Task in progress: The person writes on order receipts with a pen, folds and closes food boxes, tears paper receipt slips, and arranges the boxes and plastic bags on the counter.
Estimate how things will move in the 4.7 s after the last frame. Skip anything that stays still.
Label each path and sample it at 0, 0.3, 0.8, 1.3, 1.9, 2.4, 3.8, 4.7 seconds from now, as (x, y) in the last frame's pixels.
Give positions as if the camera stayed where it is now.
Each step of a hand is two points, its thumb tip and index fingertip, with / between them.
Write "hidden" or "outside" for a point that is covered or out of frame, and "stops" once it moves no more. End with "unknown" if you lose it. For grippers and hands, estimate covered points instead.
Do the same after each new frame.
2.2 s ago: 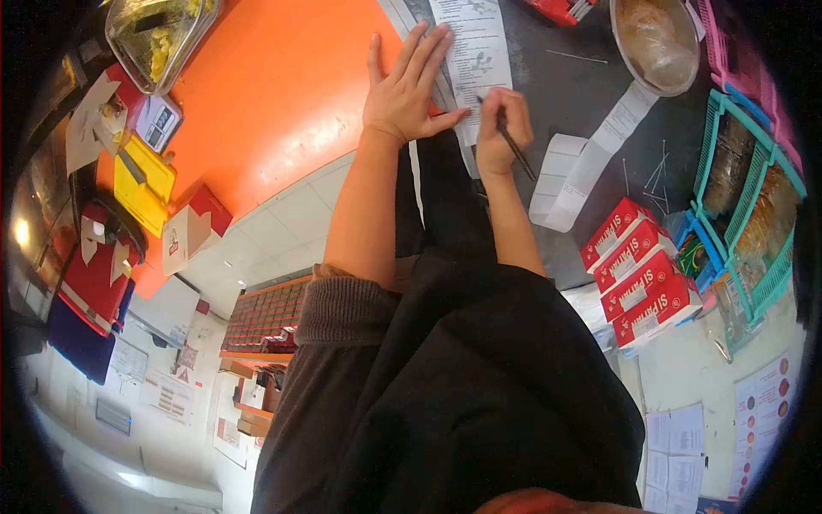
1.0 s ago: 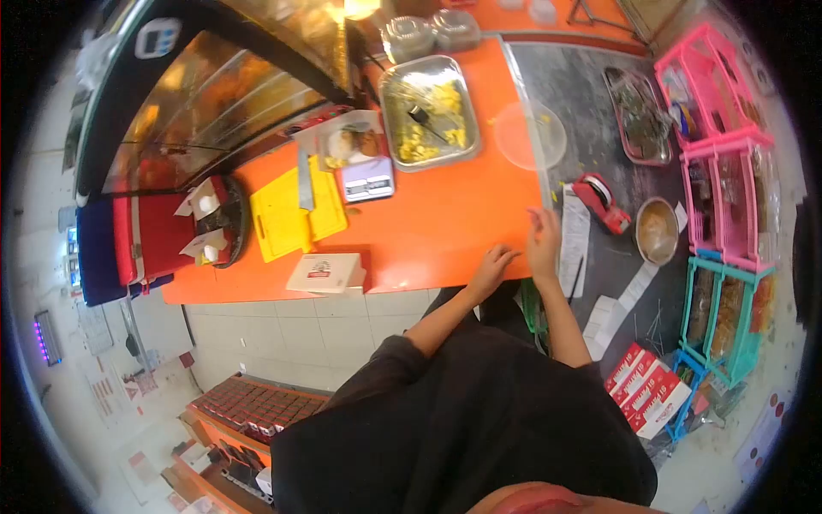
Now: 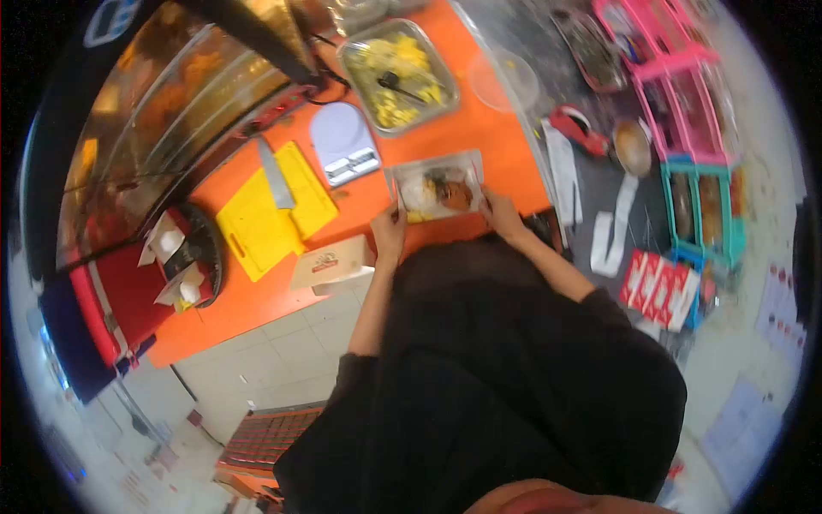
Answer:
red and white food box: (437, 188) (475, 192) (478, 198) (477, 199) (475, 202) (464, 199) stops
long white label strip: (620, 231) (620, 231) (620, 231) (620, 231) (620, 231) (620, 231) (605, 240) (620, 239)
left hand: (402, 208)/(401, 203) (437, 188)/(431, 166) (439, 202)/(446, 184) (468, 222)/(469, 184) (480, 228)/(490, 191) (557, 227)/(559, 217) (620, 205)/(616, 191) (626, 199)/(625, 194)
right hand: (481, 199)/(481, 192) (518, 182)/(521, 166) (516, 199)/(504, 182) (496, 215)/(495, 176) (484, 232)/(488, 183) (617, 241)/(620, 246) (587, 277)/(597, 274) (635, 203)/(638, 196)

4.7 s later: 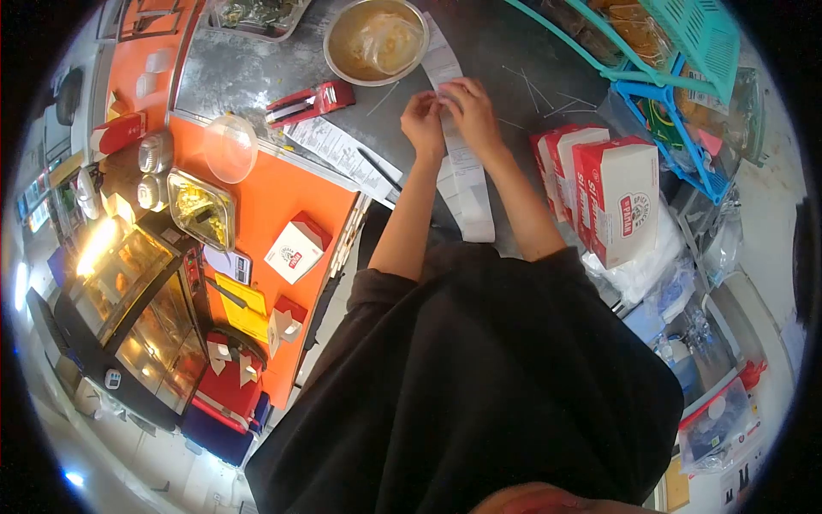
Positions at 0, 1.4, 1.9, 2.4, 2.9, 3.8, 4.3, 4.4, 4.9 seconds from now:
red and white food box: (297, 248) (291, 252) (310, 232) (311, 232) (299, 235) (640, 215) (620, 230) stops
long white label strip: (465, 161) (446, 158) stops
left hand: (440, 99)/(435, 93) (314, 271)/(304, 253) (307, 268)/(277, 256) (308, 267)/(281, 251) (308, 266)/(281, 250) (364, 288)/(317, 278) (270, 393)/(263, 392) (276, 402)/(273, 399) (254, 369)/(256, 367)
right hand: (446, 99)/(443, 87) (327, 265)/(342, 237) (308, 262)/(331, 244) (310, 262)/(319, 231) (306, 246)/(305, 214) (625, 251)/(671, 231) (375, 167)/(368, 150) (329, 224)/(328, 208) (281, 281)/(278, 273)

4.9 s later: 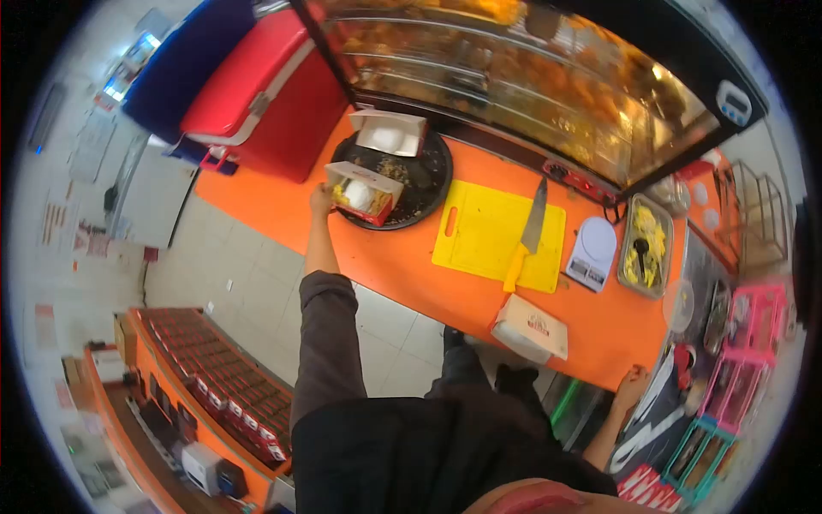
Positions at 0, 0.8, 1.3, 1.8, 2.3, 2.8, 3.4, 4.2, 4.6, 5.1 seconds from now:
black pen: hidden (650, 406) (670, 424) (644, 418) (644, 421) (644, 421) (647, 424) (648, 409) stops
red and white food box: (363, 193) (540, 326) (633, 337) (646, 341) (646, 341) (646, 341) (646, 341) (646, 341) (647, 343) (645, 350)
left hand: (331, 184)/(326, 184) (508, 327)/(505, 301) (626, 336)/(621, 333) (645, 410)/(660, 388) stops
right hand: (634, 371)/(638, 366) (649, 410)/(656, 408) (676, 423)/(677, 416) (653, 402)/(650, 404) (653, 404)/(650, 406) (653, 404)/(650, 408) (657, 410)/(652, 412) (648, 414)/(655, 404) (674, 357)/(679, 347) (662, 378)/(665, 359)

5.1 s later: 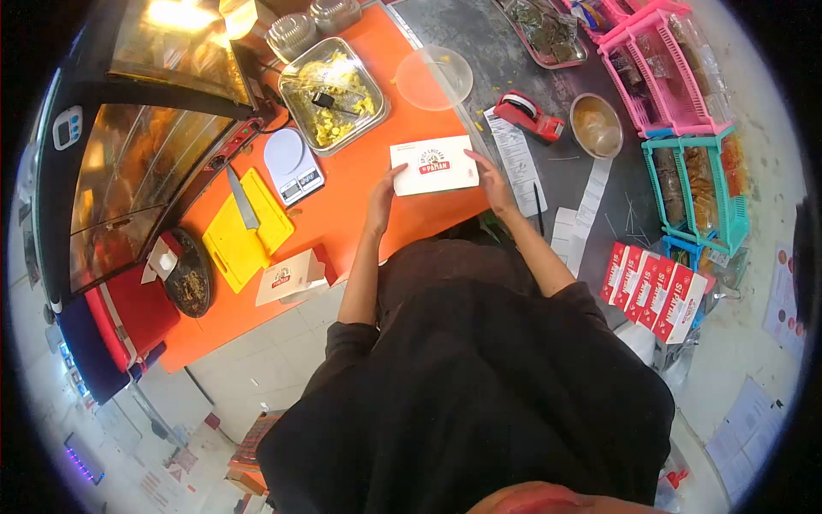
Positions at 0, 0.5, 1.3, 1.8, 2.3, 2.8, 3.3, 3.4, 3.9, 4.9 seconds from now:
long white label strip: (587, 216) (587, 216) (587, 216) (588, 208) (595, 215) (613, 222) (628, 232) (626, 232) (598, 230) (595, 236)
small white label slip: hidden hidden hidden hidden hidden hidden hidden hidden (672, 197) (461, 199)
left hand: (396, 179)/(401, 160) (423, 198)/(433, 150) (432, 193)/(441, 158) (567, 215)/(560, 207) (607, 184)/(602, 159) (615, 181)/(612, 170) (632, 187)/(631, 176) (632, 187)/(632, 178) (619, 190)/(619, 182) (434, 203)/(431, 149)
right hand: (483, 172)/(465, 151) (453, 196)/(438, 143) (470, 191)/(461, 158) (576, 210)/(590, 212) (610, 218)/(610, 219) (626, 178)/(636, 175) (641, 190)/(649, 183) (644, 192)/(652, 185) (672, 197)/(673, 196) (473, 199)/(491, 194)

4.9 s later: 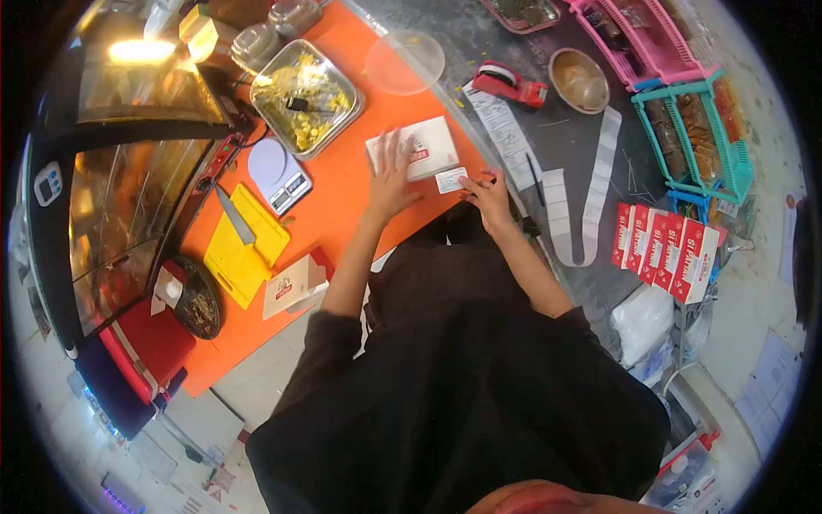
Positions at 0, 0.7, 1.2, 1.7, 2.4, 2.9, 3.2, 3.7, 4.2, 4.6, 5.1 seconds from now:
black pen: (536, 179) (536, 179) (536, 179) (536, 179) (536, 179) (536, 179) (537, 177) (538, 175) (534, 152) stops
red and white food box: (414, 150) (418, 149) (416, 151) (409, 146) (720, 256) (711, 269) stops
small white label slip: (451, 180) (423, 178) (424, 178) hidden hidden hidden hidden hidden hidden hidden hidden
left hand: (424, 188)/(410, 133) (410, 162)/(418, 132) (423, 179)/(418, 133) (410, 177)/(420, 135) (522, 203)/(526, 185) (507, 227)/(511, 217) (439, 262)/(436, 261) (487, 216)/(483, 204) (510, 161)/(494, 123) stops
right hand: (462, 179)/(481, 170) (420, 164)/(458, 150) (428, 172)/(451, 149) (429, 155)/(416, 132) (699, 275)/(730, 253) (715, 242)/(720, 226) (523, 169)/(522, 160) (536, 159)/(538, 149) (531, 133)/(519, 137) (511, 138)/(509, 140) (520, 134)/(517, 141)

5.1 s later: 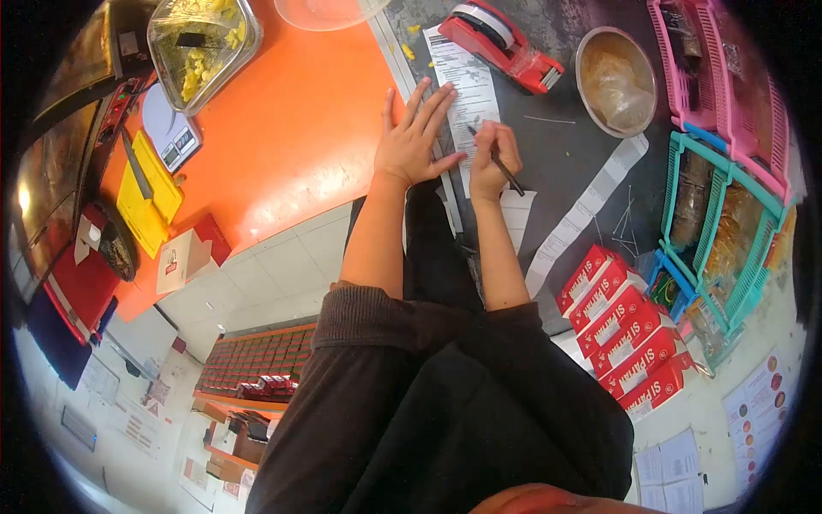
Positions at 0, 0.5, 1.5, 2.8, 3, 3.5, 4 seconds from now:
black pen: (496, 161) (514, 160) (506, 164) (505, 170) (504, 168) (511, 170) (500, 173)
right hand: (490, 125)/(483, 131) (515, 124)/(499, 133) (492, 127)/(489, 131) (488, 131)/(486, 139) (494, 128)/(489, 136) (516, 132)/(500, 138) (483, 133)/(479, 142)

